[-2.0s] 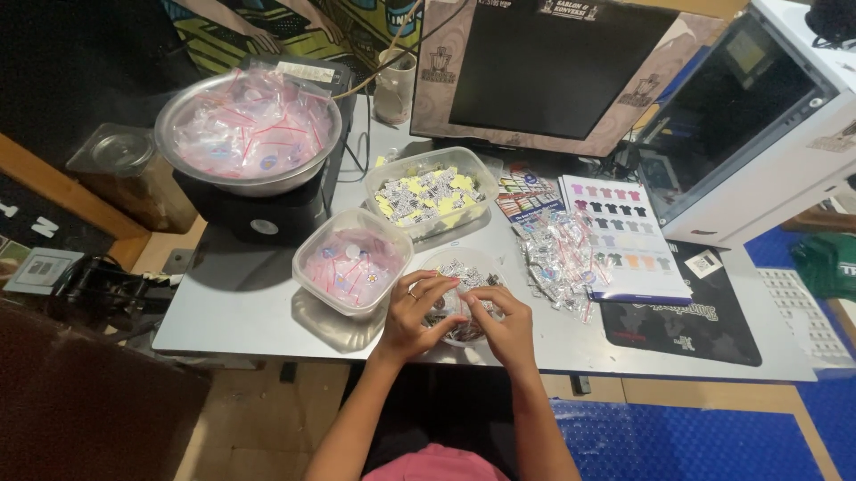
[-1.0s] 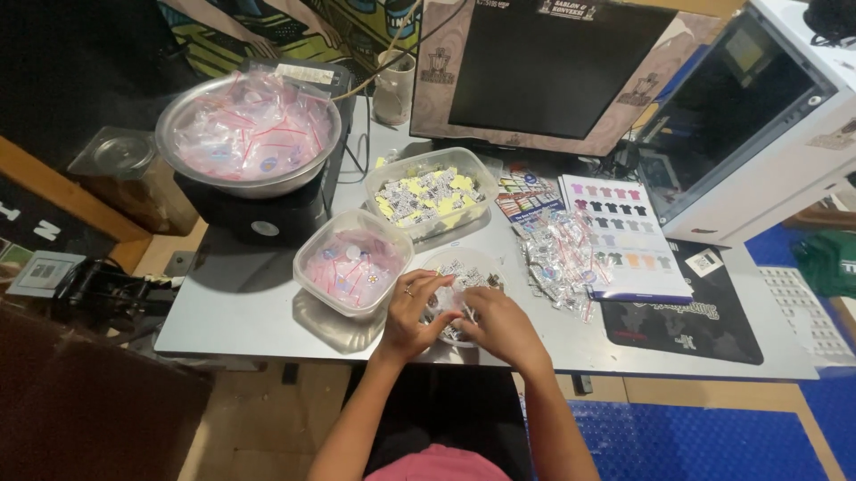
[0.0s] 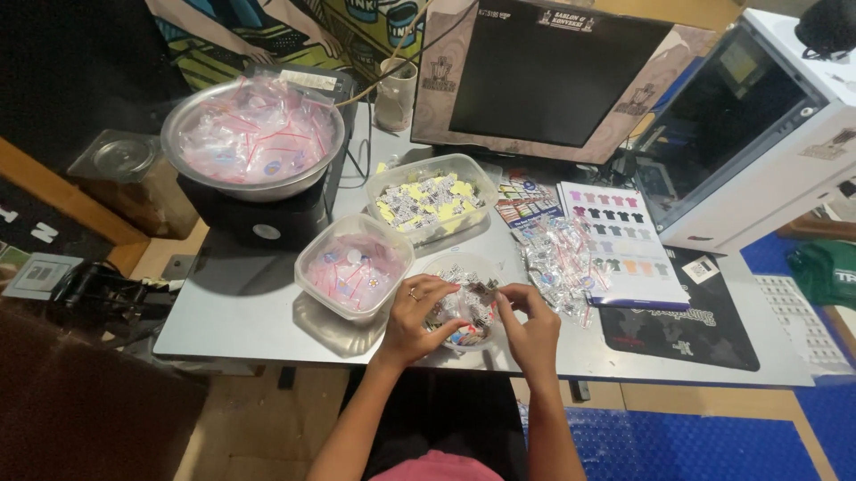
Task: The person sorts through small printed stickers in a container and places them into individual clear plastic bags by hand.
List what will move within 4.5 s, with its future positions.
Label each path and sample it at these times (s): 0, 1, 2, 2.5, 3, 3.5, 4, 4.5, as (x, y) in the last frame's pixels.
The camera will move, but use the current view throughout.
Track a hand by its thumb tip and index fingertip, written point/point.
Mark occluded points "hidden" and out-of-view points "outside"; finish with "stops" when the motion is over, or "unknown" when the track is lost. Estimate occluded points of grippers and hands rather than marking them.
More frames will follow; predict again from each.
left hand: (468, 320)/(457, 287) (466, 319)/(454, 292) (471, 334)/(470, 307) (473, 335)/(471, 305) (471, 333)/(467, 301) (471, 334)/(468, 305) (468, 330)/(462, 299) (464, 327)/(448, 295)
right hand: (496, 297)/(500, 292) (477, 298)/(484, 299) (465, 326)/(481, 304) (468, 323)/(478, 297) (464, 320)/(474, 293) (464, 322)/(464, 294) (459, 315)/(460, 287) (465, 320)/(466, 304)

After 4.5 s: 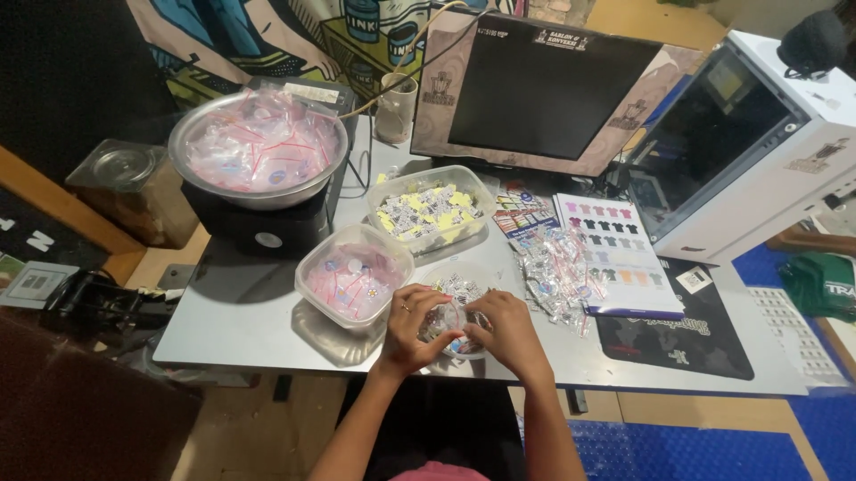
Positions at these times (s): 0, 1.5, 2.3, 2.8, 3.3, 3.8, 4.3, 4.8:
left hand: (464, 333)/(449, 302) (468, 334)/(465, 305) (468, 334)/(465, 310) (448, 313)/(446, 289) (451, 317)/(448, 298) (448, 310)/(440, 289) (447, 308)/(438, 290) (451, 315)/(441, 294)
right hand: (465, 328)/(466, 312) (461, 323)/(474, 305) (461, 327)/(468, 303) (465, 327)/(480, 297) (466, 332)/(472, 303) (475, 323)/(484, 298) (475, 323)/(483, 299) (471, 330)/(474, 300)

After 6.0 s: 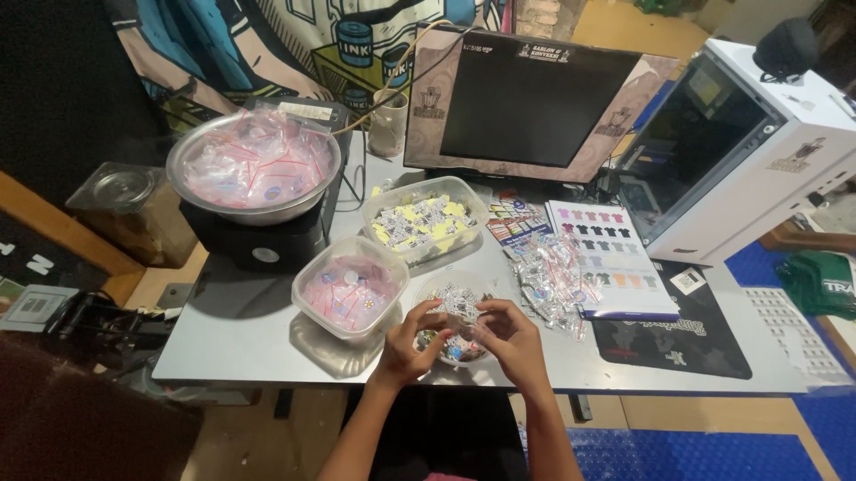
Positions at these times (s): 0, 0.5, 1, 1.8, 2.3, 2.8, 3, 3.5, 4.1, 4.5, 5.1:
left hand: (449, 330)/(439, 303) (449, 326)/(442, 304) (449, 321)/(456, 314) (460, 341)/(449, 306) (458, 337)/(447, 305) (461, 335)/(450, 303) (461, 335)/(452, 303) (464, 336)/(454, 306) (465, 341)/(458, 309) stops
right hand: (467, 333)/(476, 307) (473, 336)/(480, 309) (472, 331)/(478, 308) (475, 328)/(473, 319) (477, 334)/(478, 327) (487, 314)/(484, 309) (483, 318)/(490, 312) (472, 322)/(476, 312) (475, 331)/(466, 322) (458, 326)/(470, 303) (452, 334)/(460, 304)

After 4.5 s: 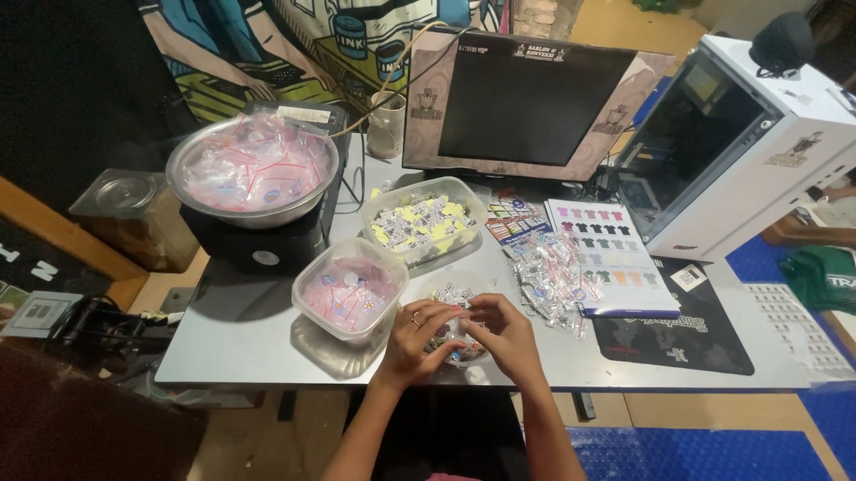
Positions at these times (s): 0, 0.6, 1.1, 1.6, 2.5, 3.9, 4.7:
left hand: (467, 344)/(462, 312) (465, 343)/(459, 313) (467, 345)/(461, 313) (442, 325)/(440, 293) (446, 325)/(445, 307) (448, 322)/(438, 298) (467, 345)/(462, 319)
right hand: (458, 325)/(470, 303) (452, 334)/(460, 304) (459, 331)/(466, 306) (467, 327)/(476, 301) (463, 337)/(465, 312) (460, 329)/(464, 321) (456, 331)/(455, 322)

